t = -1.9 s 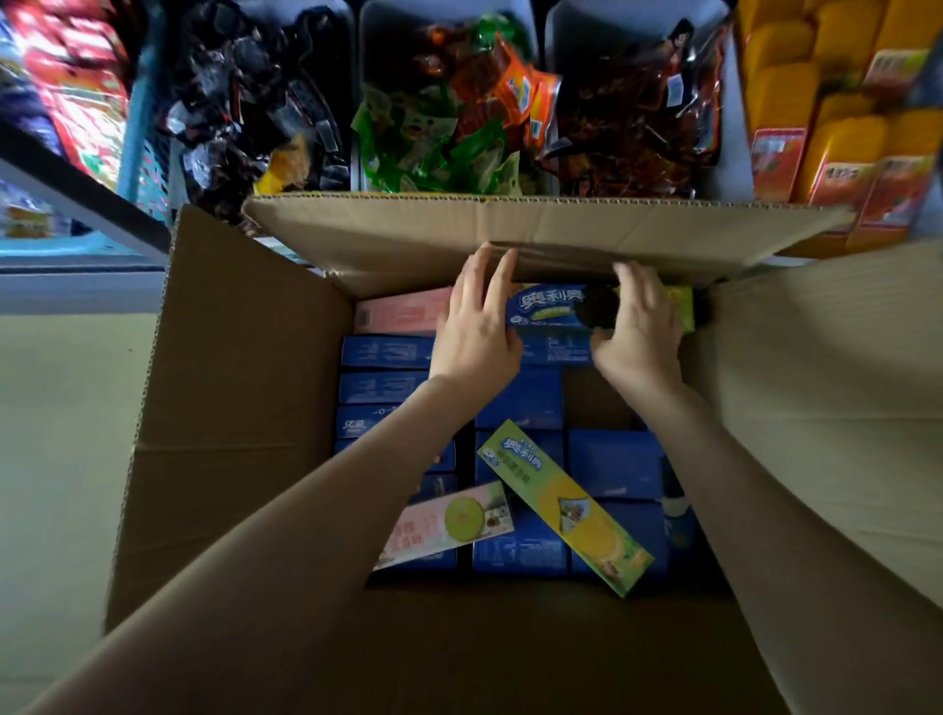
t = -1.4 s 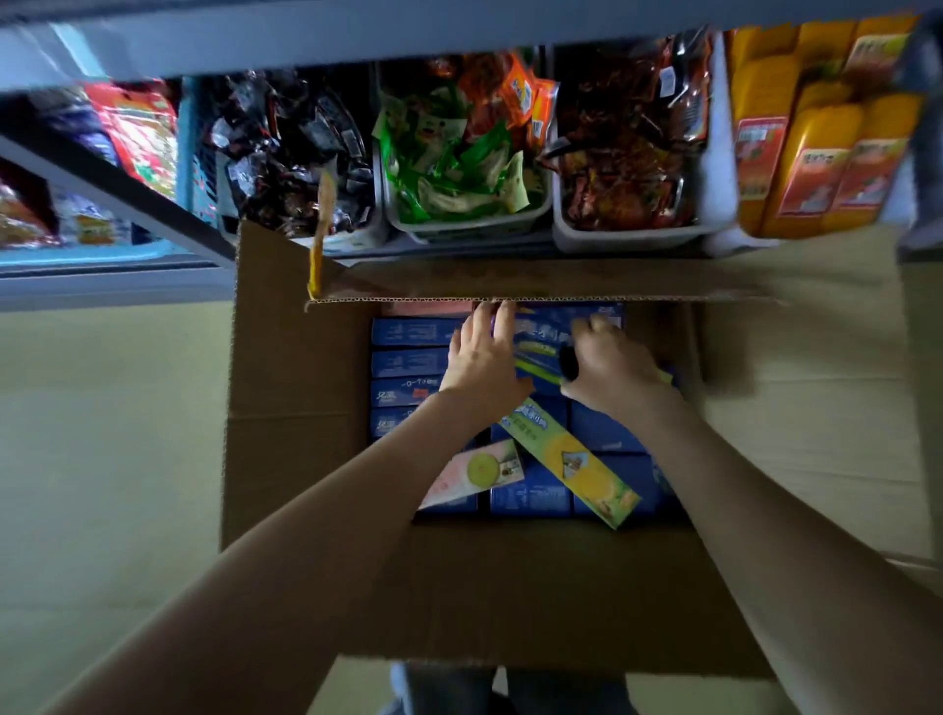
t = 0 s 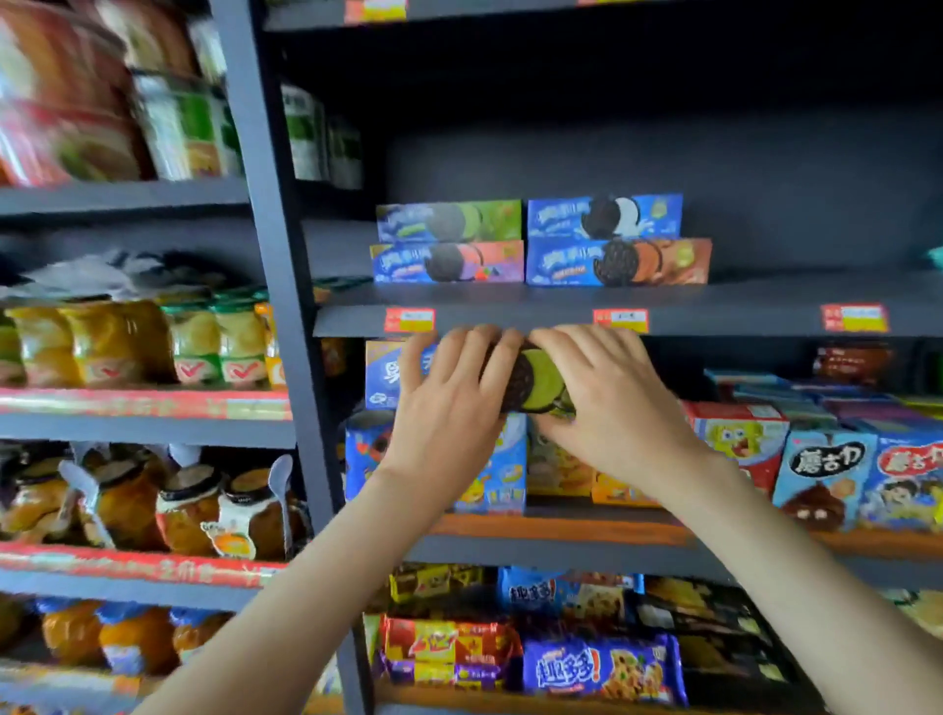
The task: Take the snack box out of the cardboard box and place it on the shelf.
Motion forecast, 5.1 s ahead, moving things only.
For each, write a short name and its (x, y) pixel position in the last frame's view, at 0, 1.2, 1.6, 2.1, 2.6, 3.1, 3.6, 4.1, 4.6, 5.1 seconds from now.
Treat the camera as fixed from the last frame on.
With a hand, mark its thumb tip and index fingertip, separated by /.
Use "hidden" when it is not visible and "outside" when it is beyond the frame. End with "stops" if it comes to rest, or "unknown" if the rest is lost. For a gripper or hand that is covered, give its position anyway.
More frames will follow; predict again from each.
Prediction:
blue and green Oreo box: (498, 377) (443, 222) (448, 221) stops
left hand: (482, 403)/(499, 332) (426, 243)/(428, 216) (429, 232)/(438, 211) (462, 223)/(469, 214) (683, 618)/(671, 615) outside outside outside outside outside
right hand: (538, 421)/(536, 339) (456, 238)/(456, 191) (469, 227)/(469, 192) (481, 232)/(475, 223) (686, 598)/(679, 592) outside outside outside outside outside

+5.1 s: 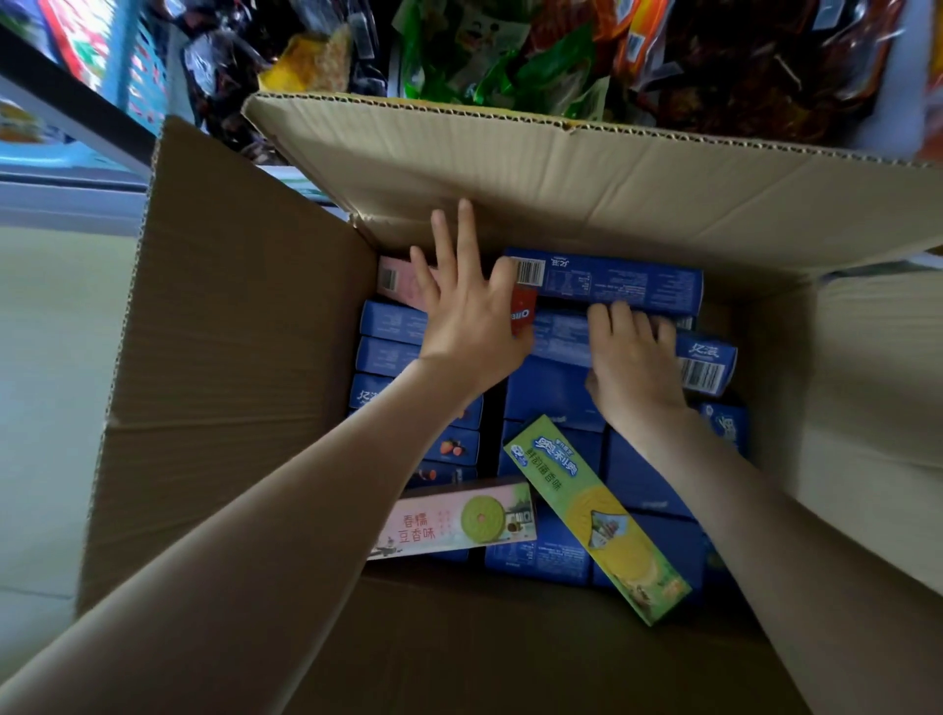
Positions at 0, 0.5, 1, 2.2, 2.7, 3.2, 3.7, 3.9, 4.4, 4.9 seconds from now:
blue original Oreo box: (619, 348) (613, 396) (583, 462) hidden hidden hidden hidden hidden hidden hidden
left hand: (523, 318)/(502, 286) (513, 334)/(498, 299) (520, 360)/(504, 319) unknown
right hand: (608, 381)/(600, 322) (603, 434)/(619, 369) (574, 421)/(561, 411) unknown

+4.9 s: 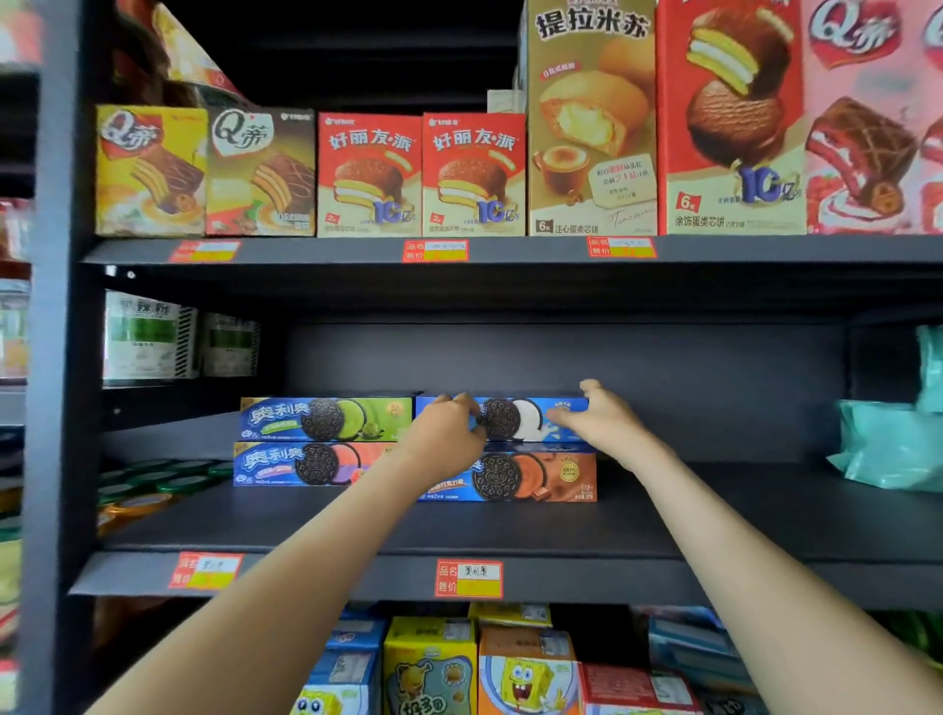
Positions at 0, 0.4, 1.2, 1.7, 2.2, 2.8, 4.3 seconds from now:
blue original Oreo box: (501, 419) (488, 467) hidden hidden hidden hidden hidden
left hand: (475, 422)/(474, 405) (564, 687)/(585, 688) unknown
right hand: (548, 412)/(581, 380) (590, 641)/(597, 642) outside outside outside outside unknown

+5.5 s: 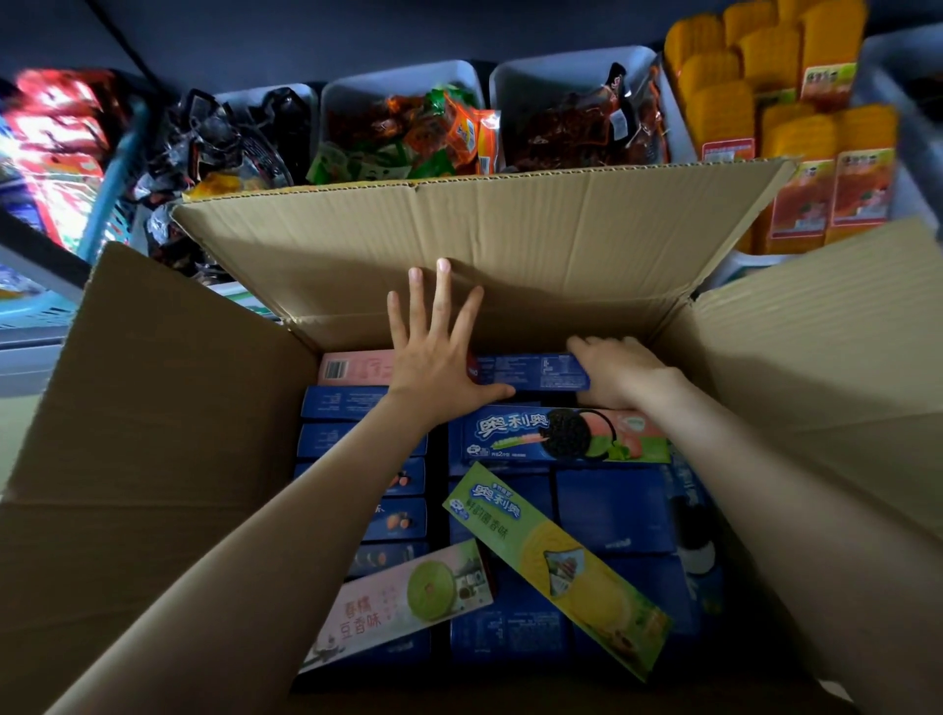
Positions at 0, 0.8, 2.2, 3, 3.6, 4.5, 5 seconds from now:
left hand: (514, 385)/(474, 281) (510, 345)/(482, 328) unknown
right hand: (564, 388)/(567, 352) (604, 410)/(616, 374) unknown

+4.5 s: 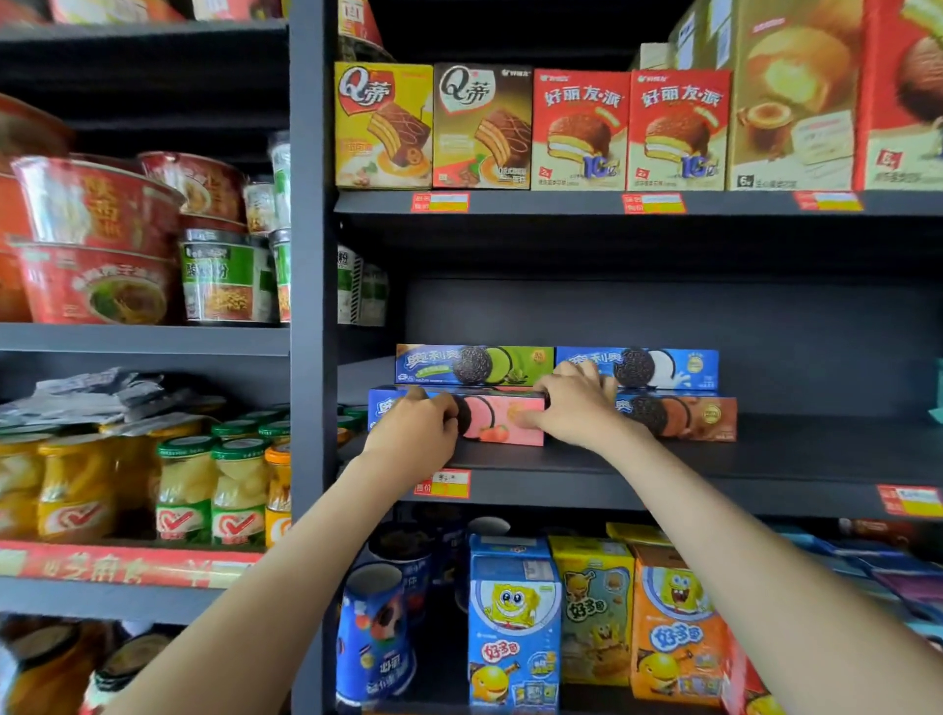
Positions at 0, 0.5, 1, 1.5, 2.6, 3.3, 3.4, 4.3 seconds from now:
left hand: (450, 414)/(451, 402) (462, 419)/(463, 394) (530, 413)/(531, 401) outside outside outside outside outside
right hand: (508, 408)/(532, 392) (546, 403)/(540, 394) (554, 411)/(548, 396) outside outside outside outside outside

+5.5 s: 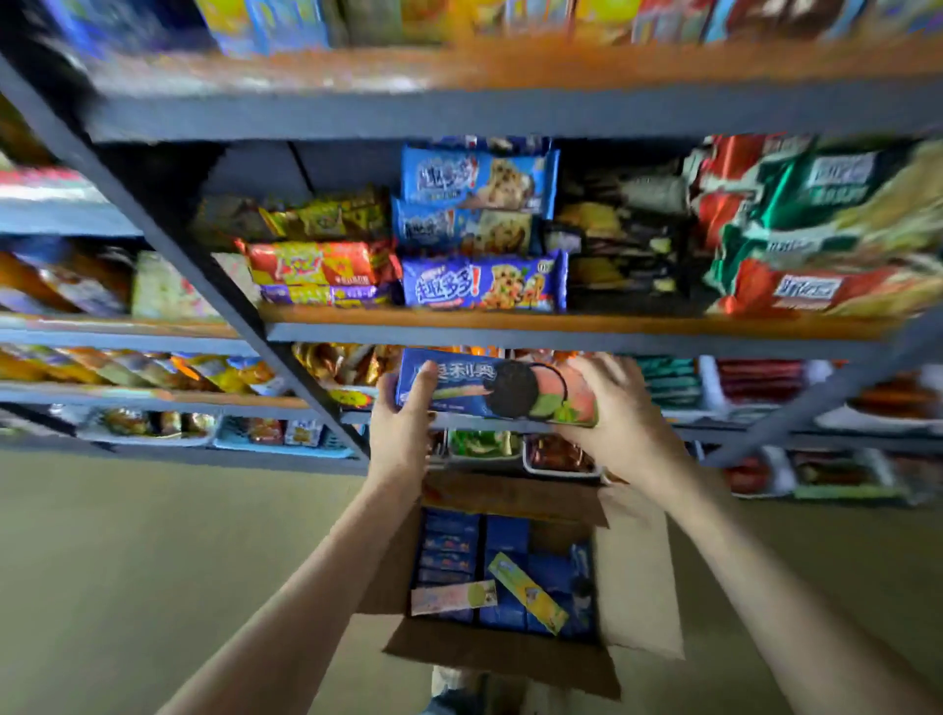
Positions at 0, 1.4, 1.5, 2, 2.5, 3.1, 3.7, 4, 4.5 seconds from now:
blue, pink and green Oreo box: (498, 388) hidden hidden hidden outside outside outside outside hidden

